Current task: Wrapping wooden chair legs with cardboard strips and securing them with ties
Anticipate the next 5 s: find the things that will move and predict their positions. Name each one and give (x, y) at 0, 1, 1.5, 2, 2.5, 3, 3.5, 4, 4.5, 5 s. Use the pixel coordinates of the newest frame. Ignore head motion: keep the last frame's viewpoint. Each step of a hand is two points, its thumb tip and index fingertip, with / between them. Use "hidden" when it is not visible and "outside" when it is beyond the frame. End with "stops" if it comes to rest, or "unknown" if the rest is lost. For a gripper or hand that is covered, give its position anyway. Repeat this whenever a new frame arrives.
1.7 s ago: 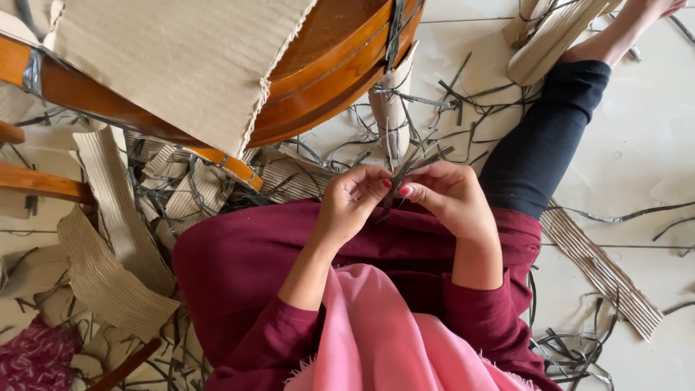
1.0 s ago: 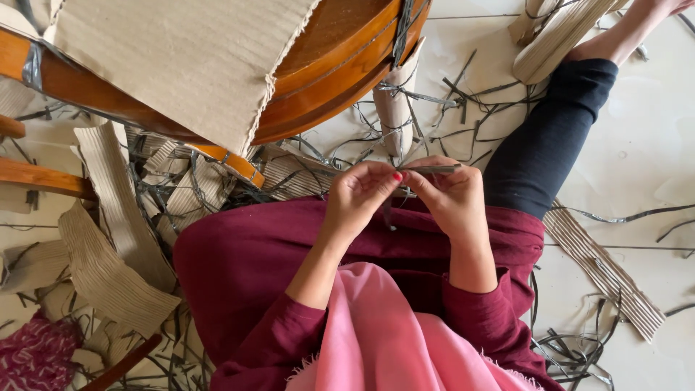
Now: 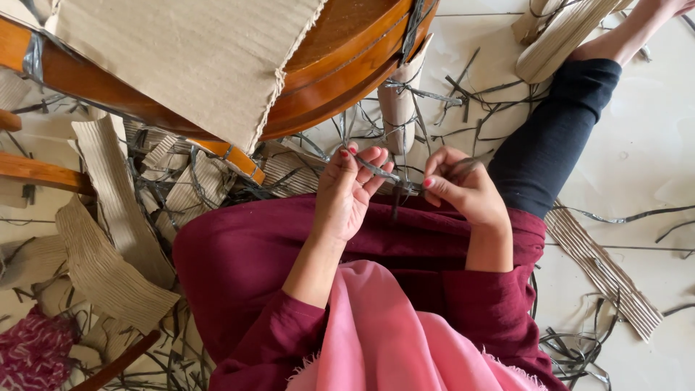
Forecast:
dark grey plastic tie string: (400, 180) (395, 172) (411, 185) (422, 165) (429, 172) (410, 181) (408, 182) (411, 193) (412, 190) (404, 176)
left hand: (345, 152)/(357, 150) (345, 157)/(351, 171) (359, 169)/(356, 187) (416, 178)/(404, 157) (417, 188)/(416, 179) (395, 187)/(395, 181) (393, 184)/(394, 175) (366, 233)/(369, 229) (377, 217)/(375, 208) (356, 176)/(356, 161)
right hand: (423, 183)/(424, 176) (427, 153)/(426, 160) (482, 123)/(480, 132) (493, 121)/(483, 127) (479, 122)/(468, 129) (429, 150)/(435, 121) (408, 171)/(419, 127) (434, 152)/(444, 116) (456, 131)/(452, 123) (451, 89)/(452, 86)

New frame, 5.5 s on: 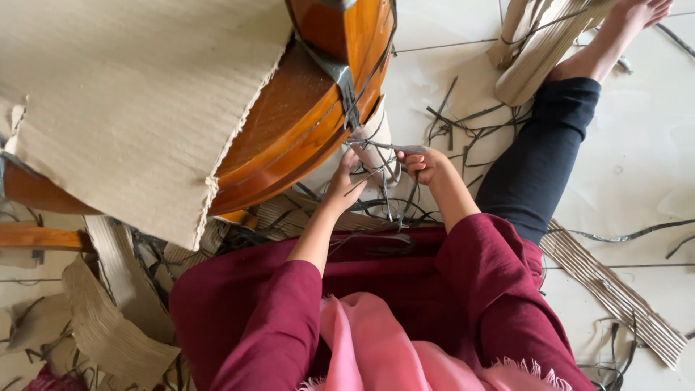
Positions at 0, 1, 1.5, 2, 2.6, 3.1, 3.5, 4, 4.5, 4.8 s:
left hand: (367, 178)/(356, 147) (389, 198)/(397, 195) (394, 192)/(403, 189) (382, 188)/(387, 184) (385, 184)/(385, 182) (395, 188)/(396, 186) (370, 192)/(375, 194) (368, 188)/(366, 192) (397, 184)/(393, 183) (390, 185)/(386, 186)
right hand: (403, 152)/(400, 149) (405, 194)/(403, 193) (406, 193)/(402, 192) (399, 187)/(395, 188) (394, 190)/(394, 192) (397, 193)/(396, 192) (398, 190)/(400, 187) (403, 169)/(407, 171) stops

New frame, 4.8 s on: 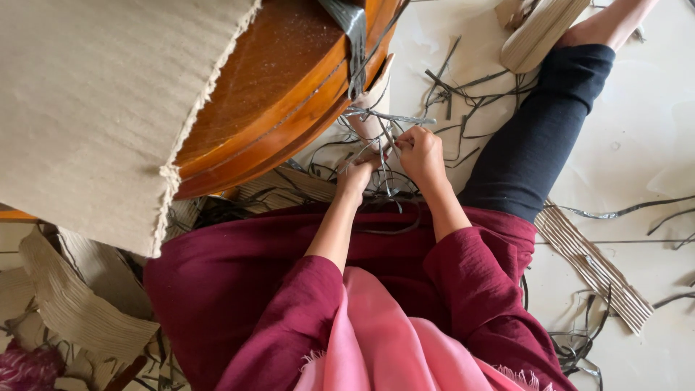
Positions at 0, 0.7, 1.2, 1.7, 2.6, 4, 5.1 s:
right hand: (400, 141)/(402, 141) (397, 168)/(394, 171) (397, 159)/(398, 154) (392, 156)/(395, 148) (390, 163)/(392, 147) (390, 157)/(397, 146) (390, 156)/(397, 162)

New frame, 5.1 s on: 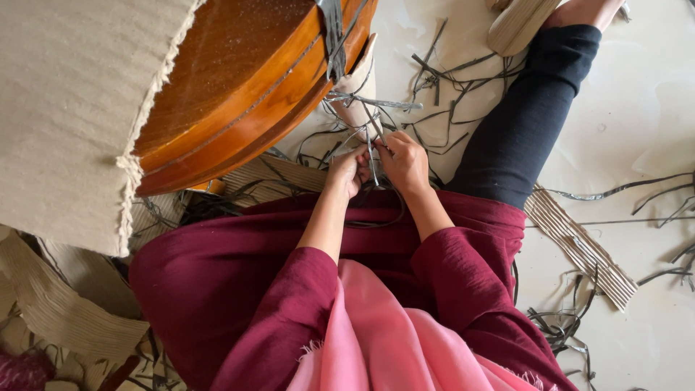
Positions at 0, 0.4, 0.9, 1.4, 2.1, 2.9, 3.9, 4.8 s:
dark grey plastic tie string: (372, 161) (373, 161) (371, 161) (370, 159) (374, 166) (375, 188) (327, 210) (345, 204)
left hand: (372, 147)/(367, 153) (372, 148)/(367, 153) (368, 143)/(362, 151) (365, 145)/(361, 155) (348, 145)/(352, 147) (343, 184)/(349, 181) (259, 197)/(280, 189) (283, 205)/(283, 191)
right hand: (377, 144)/(384, 150) (379, 142)/(383, 147) (378, 142)/(386, 152) (383, 144)/(380, 142) (393, 142)/(392, 151) (401, 184)/(394, 169) (371, 186)/(362, 178) (393, 166)/(373, 140)

